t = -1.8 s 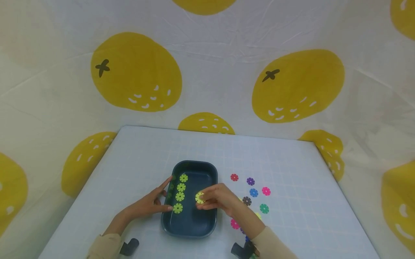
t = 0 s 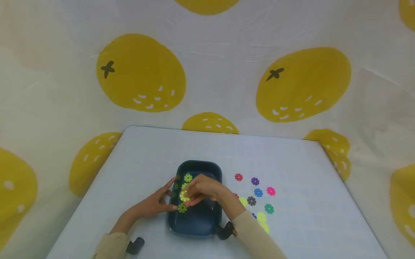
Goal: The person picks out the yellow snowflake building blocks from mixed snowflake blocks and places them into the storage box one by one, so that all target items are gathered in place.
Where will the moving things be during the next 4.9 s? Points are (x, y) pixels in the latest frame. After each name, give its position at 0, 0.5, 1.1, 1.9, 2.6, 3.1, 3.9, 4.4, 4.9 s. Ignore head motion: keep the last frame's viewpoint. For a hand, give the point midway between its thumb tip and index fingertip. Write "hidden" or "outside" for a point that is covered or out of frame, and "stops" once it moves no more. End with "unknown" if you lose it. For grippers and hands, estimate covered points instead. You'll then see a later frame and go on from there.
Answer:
yellow snowflake block: (184, 196) (181, 194) (183, 205) (179, 220) stops
right hand: (181, 198) (178, 196) (180, 207) (178, 218) (179, 209) (204, 191) (246, 199) (244, 204) (243, 204)

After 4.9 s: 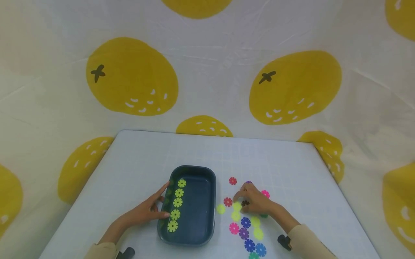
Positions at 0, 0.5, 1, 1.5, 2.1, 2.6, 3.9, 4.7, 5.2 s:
yellow snowflake block: (237, 206) (238, 207) (241, 203) (242, 203) (241, 205) (239, 206) (234, 197) (229, 196) (226, 193)
right hand: (236, 208) (237, 208) (239, 206) (241, 206) (240, 207) (239, 208) (232, 197) (227, 195) (224, 192)

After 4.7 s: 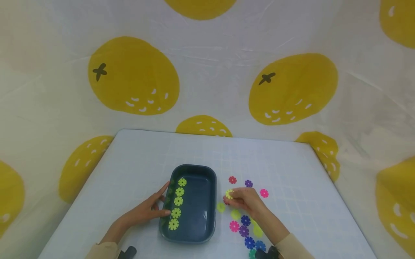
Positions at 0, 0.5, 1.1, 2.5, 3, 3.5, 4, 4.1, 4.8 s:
yellow snowflake block: (230, 194) (227, 192) (220, 191) (210, 186) (206, 180) (199, 175) (194, 174) (193, 175) (192, 179)
right hand: (228, 193) (225, 191) (219, 189) (209, 185) (204, 179) (198, 175) (193, 175) stops

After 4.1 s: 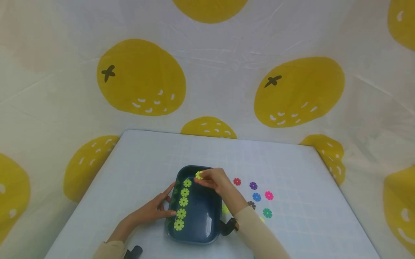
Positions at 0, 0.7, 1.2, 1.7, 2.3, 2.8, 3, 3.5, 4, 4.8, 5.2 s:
yellow snowflake block: (199, 176) (197, 180) (198, 183) stops
yellow snowflake block: (225, 209) (225, 209) (225, 209) (225, 209) (225, 209) (225, 209) (225, 209) (225, 209) (228, 208) (230, 206) (234, 203)
right hand: (198, 175) (197, 178) (198, 184) (199, 184) (204, 173) (229, 193) (229, 207) (226, 211) (226, 212) (227, 211) (231, 207)

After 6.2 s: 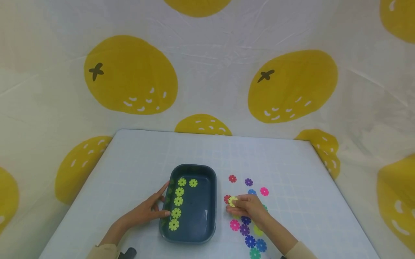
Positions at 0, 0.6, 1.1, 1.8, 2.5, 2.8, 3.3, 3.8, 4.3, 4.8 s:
yellow snowflake block: (233, 201) (231, 202) (226, 201) (223, 199) (215, 196) (211, 193) (206, 191) (200, 184) (193, 177) (186, 172)
right hand: (229, 203) (227, 203) (223, 202) (220, 199) (212, 195) (207, 193) (203, 192) (197, 184) (190, 177) (183, 172)

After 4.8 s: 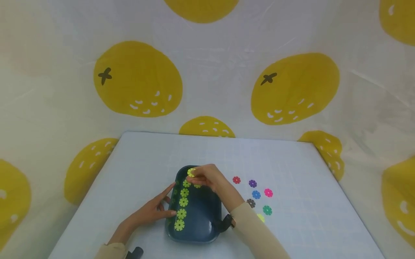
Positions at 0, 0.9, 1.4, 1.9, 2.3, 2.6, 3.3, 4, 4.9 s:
yellow snowflake block: (191, 173) (192, 177) (194, 186) (197, 194) stops
right hand: (188, 173) (190, 178) (192, 186) (196, 195) (198, 193) (194, 189) (247, 205) (260, 219) (261, 220)

